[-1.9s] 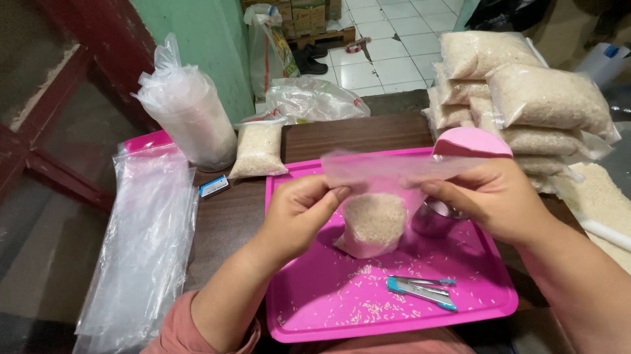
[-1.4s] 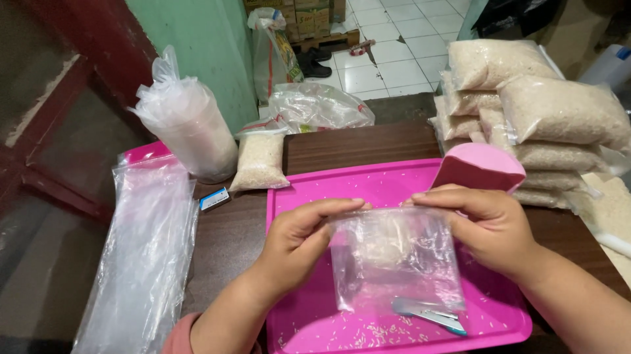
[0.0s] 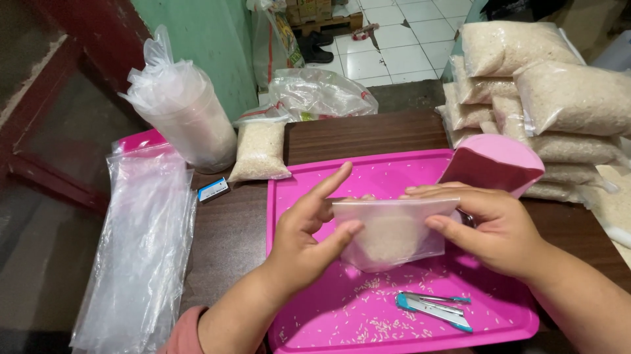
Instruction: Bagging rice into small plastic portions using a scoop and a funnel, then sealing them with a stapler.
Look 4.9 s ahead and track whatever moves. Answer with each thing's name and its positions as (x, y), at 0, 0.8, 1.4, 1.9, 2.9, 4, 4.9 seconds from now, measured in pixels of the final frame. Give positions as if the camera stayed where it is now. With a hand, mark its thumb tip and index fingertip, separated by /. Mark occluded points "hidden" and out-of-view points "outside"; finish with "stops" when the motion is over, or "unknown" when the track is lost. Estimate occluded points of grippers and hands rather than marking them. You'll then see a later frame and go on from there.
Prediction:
left hand: (359, 226)/(348, 172) (368, 232)/(373, 217) (354, 215)/(360, 215) (356, 218)/(362, 213) (364, 209)/(376, 197) (359, 224)/(367, 212) (356, 222)/(370, 213)
right hand: (432, 224)/(416, 202) (432, 216)/(417, 203) (425, 222)/(414, 209) (437, 211)/(438, 224) (415, 218)/(415, 189) (423, 238)/(412, 196) (401, 231)/(398, 211)

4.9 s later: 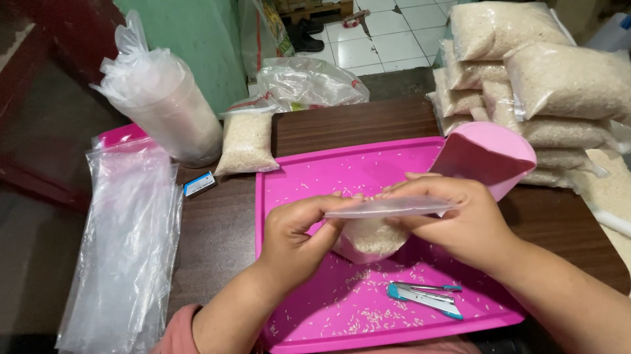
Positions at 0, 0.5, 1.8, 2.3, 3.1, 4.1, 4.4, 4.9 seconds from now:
left hand: (344, 214)/(358, 205) (361, 226)/(366, 203) (338, 213)/(348, 214) (323, 222)/(355, 212) (331, 218)/(342, 215) (329, 229)/(345, 224) (335, 245)/(342, 229) (353, 222)/(360, 199)
right hand: (390, 222)/(386, 202) (412, 216)/(402, 205) (429, 206)/(411, 196) (436, 208)/(409, 207) (418, 215)/(412, 211) (423, 219)/(405, 214) (416, 238)/(402, 229) (395, 227)/(380, 199)

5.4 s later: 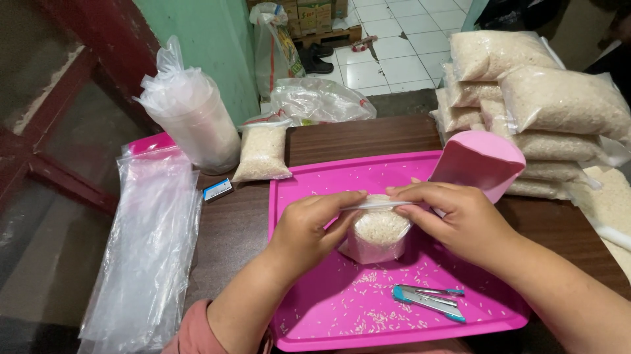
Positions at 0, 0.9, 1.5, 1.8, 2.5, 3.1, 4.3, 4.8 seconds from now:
left hand: (359, 216)/(363, 197) (352, 220)/(360, 207) (354, 222)/(356, 216) (357, 216)/(363, 203) (356, 211)/(362, 207) (352, 212)/(353, 207) (355, 205)/(353, 208) (357, 213)/(369, 192)
right hand: (401, 214)/(392, 198) (413, 213)/(404, 203) (410, 223)/(400, 213) (405, 220)/(392, 201) (404, 212)/(407, 209) (409, 210)/(409, 205) (423, 205)/(414, 199) (420, 206)/(416, 195)

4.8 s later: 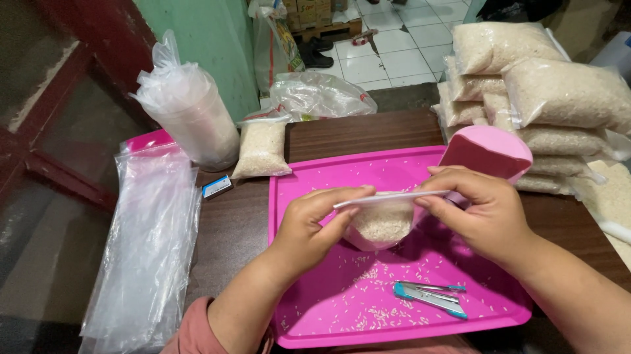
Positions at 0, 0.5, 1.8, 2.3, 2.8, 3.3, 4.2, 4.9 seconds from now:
left hand: (358, 211)/(370, 189) (346, 205)/(363, 188) (352, 213)/(362, 188) (354, 216)/(365, 196) (356, 215)/(365, 198) (355, 214)/(364, 201) (355, 215)/(364, 201) (349, 210)/(353, 197)
right hand: (422, 203)/(417, 192) (424, 205)/(403, 184) (428, 210)/(408, 215) (412, 220)/(394, 191) (411, 211)/(401, 205) (414, 210)/(408, 209) (417, 210)/(410, 208) (434, 197)/(427, 189)

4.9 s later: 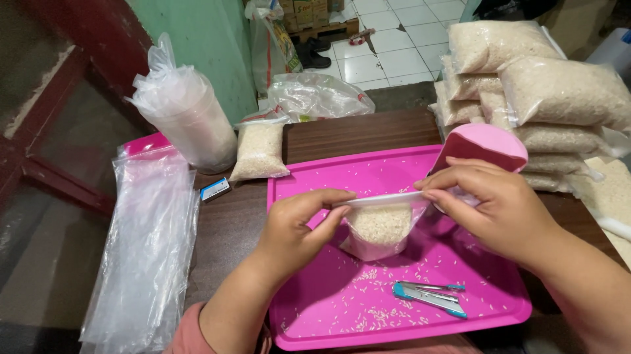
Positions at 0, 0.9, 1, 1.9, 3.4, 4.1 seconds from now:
left hand: (346, 212)/(351, 199) (340, 210)/(345, 203) (340, 210)/(346, 202) (347, 208)/(354, 200) (358, 214)/(362, 198) (360, 209)/(356, 209)
right hand: (431, 197)/(424, 189) (427, 201)/(418, 193) (428, 200)/(420, 194) (424, 199)/(412, 190) (401, 215)/(391, 196) (406, 206)/(406, 204)

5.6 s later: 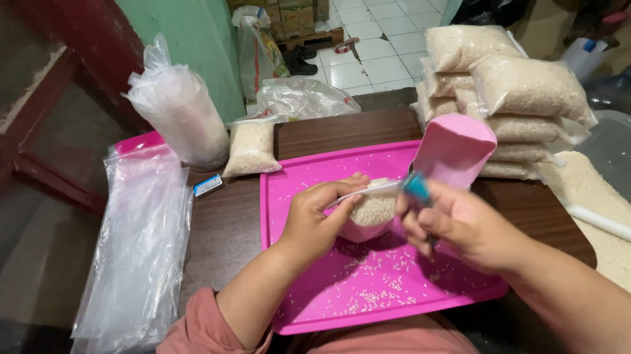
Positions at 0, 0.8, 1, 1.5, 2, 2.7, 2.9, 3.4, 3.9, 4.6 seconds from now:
small clear plastic bag of rice: (371, 209) (356, 217) (361, 215) (367, 211) (366, 213) (347, 231) (345, 234) (356, 213) (368, 203) (334, 206)
teal and silver stapler: (419, 204) (371, 175) (393, 171) (412, 159) (406, 160) (348, 176) (329, 176) (389, 180) (382, 269) (385, 269)
left hand: (359, 198)/(365, 191) (353, 199)/(355, 201) (359, 198)/(360, 201) (361, 195)/(361, 199) (360, 200)/(357, 203) (337, 200)/(332, 201) (330, 201)/(323, 205) (334, 207)/(332, 203) (344, 198)/(340, 197) (311, 191)/(311, 184)
right hand: (411, 210)/(394, 213) (349, 169)/(365, 171) (369, 163)/(382, 172) (405, 137)/(390, 162) (380, 146)/(392, 172) (322, 171)/(341, 174) (304, 169)/(329, 176) (350, 188)/(363, 180) (368, 291)/(385, 259) (350, 189)/(340, 176)

